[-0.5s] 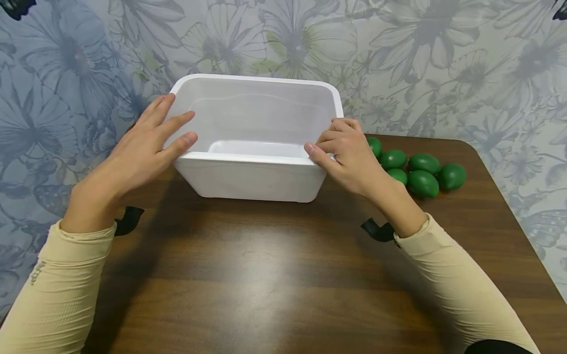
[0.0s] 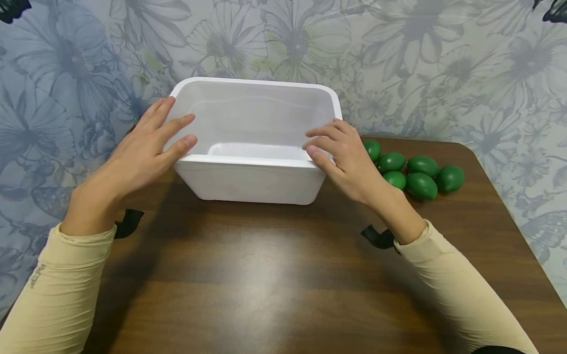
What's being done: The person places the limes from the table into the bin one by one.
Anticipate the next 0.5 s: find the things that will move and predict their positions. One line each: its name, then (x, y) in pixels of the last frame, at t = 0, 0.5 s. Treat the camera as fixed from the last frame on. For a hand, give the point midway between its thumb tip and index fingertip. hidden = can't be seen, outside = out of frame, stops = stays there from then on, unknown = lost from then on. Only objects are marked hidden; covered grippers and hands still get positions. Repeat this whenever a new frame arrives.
right hand: (299, 149) (339, 126)

